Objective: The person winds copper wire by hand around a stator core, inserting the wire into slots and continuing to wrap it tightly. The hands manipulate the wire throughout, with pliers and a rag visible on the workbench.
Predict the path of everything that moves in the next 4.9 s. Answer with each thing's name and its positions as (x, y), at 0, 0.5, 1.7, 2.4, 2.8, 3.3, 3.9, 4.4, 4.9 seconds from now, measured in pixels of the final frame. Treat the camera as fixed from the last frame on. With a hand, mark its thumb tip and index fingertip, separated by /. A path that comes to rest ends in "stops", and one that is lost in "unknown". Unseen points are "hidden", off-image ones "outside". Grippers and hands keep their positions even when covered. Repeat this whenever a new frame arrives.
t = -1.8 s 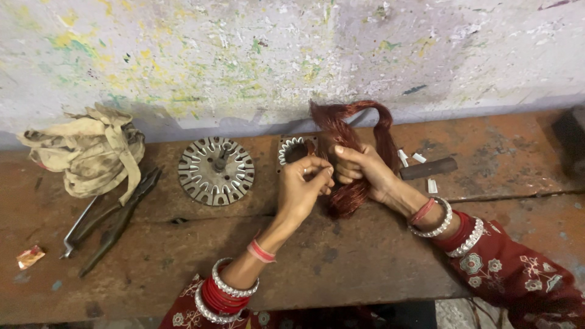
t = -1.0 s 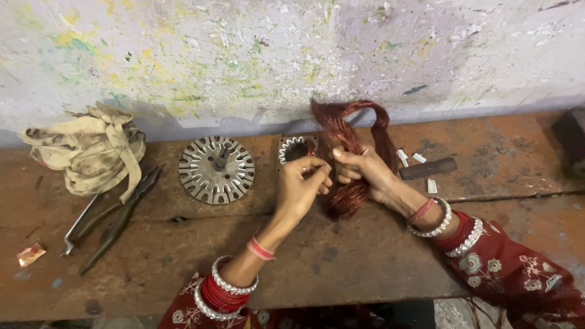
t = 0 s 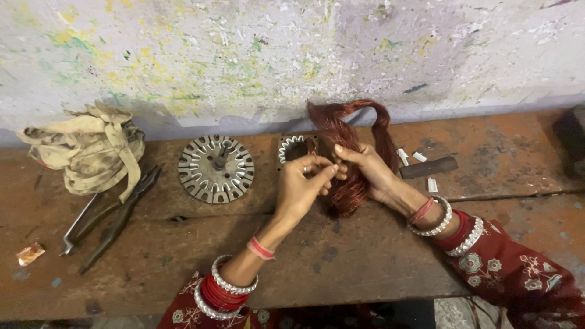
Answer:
right hand: (336, 149)/(337, 158) (334, 152)/(341, 159) (342, 143)/(339, 153) (343, 142)/(349, 156) (351, 136)/(343, 148) (348, 143)/(349, 154) (336, 161)/(334, 155) (341, 148)/(343, 156) (340, 149)/(343, 157)

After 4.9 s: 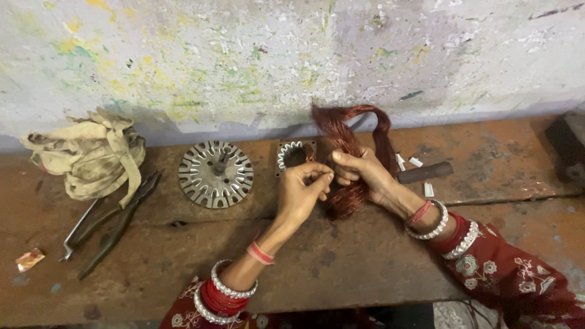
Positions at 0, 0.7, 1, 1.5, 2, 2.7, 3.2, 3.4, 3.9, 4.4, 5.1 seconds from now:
left hand: (330, 175)/(332, 173) (324, 168)/(328, 168) (324, 170)/(328, 169) (330, 176)/(333, 174) (328, 175)/(328, 166) (326, 173)/(323, 157) (324, 171)/(327, 168) stops
right hand: (335, 153)/(339, 162) (346, 143)/(339, 150) (345, 141)/(351, 157) (332, 157)/(333, 162) (345, 141)/(350, 155) (346, 141)/(343, 152) (344, 142)/(332, 152) (333, 155)/(328, 157) (335, 151)/(340, 156) (348, 140)/(339, 149) (334, 154)/(337, 158)

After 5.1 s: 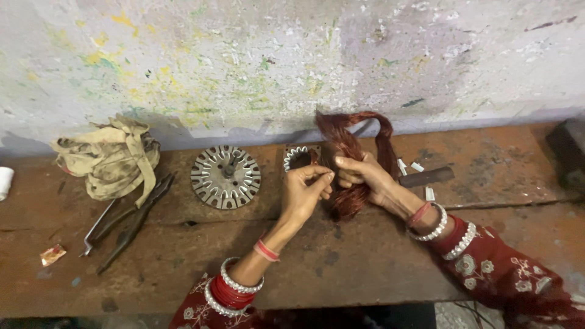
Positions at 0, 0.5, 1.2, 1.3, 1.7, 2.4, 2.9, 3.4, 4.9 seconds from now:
left hand: (330, 174)/(333, 174) (331, 175)/(331, 175) (320, 164)/(326, 170) (322, 167)/(328, 172) (325, 172)/(329, 172) (332, 176)/(333, 176) stops
right hand: (338, 159)/(341, 163) (334, 166)/(333, 167) (346, 151)/(348, 157) (346, 151)/(339, 156) (345, 148)/(345, 160) (331, 167)/(328, 165) (334, 165)/(329, 165) (336, 161)/(336, 166) (334, 164)/(331, 163)

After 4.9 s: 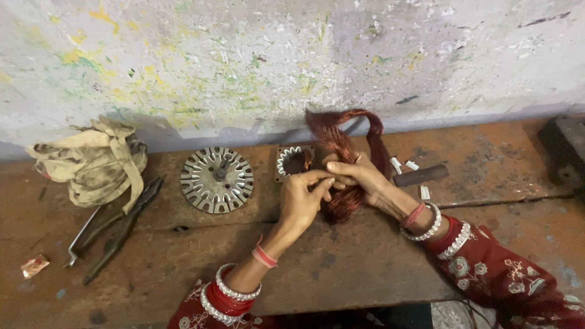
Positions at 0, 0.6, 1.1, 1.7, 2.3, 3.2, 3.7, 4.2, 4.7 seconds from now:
copper wire coil: (343, 148) (344, 144) (349, 144) (347, 144) (331, 150) (329, 178) (329, 182) (329, 197) (327, 188)
left hand: (331, 180)/(335, 175) (333, 189)/(335, 183) (335, 189)/(333, 186) (338, 183)/(327, 175) (334, 158)/(327, 166) (282, 115)/(291, 118) (283, 127)/(286, 129) (287, 130)/(279, 125) (256, 118)/(263, 142)
right hand: (329, 165)/(327, 164) (340, 149)/(348, 162) (345, 144)/(338, 155) (342, 146)/(344, 159) (315, 171)/(323, 186) (342, 197)/(339, 192) (345, 198)/(341, 182) (345, 214)/(362, 189) (358, 175)/(375, 184)

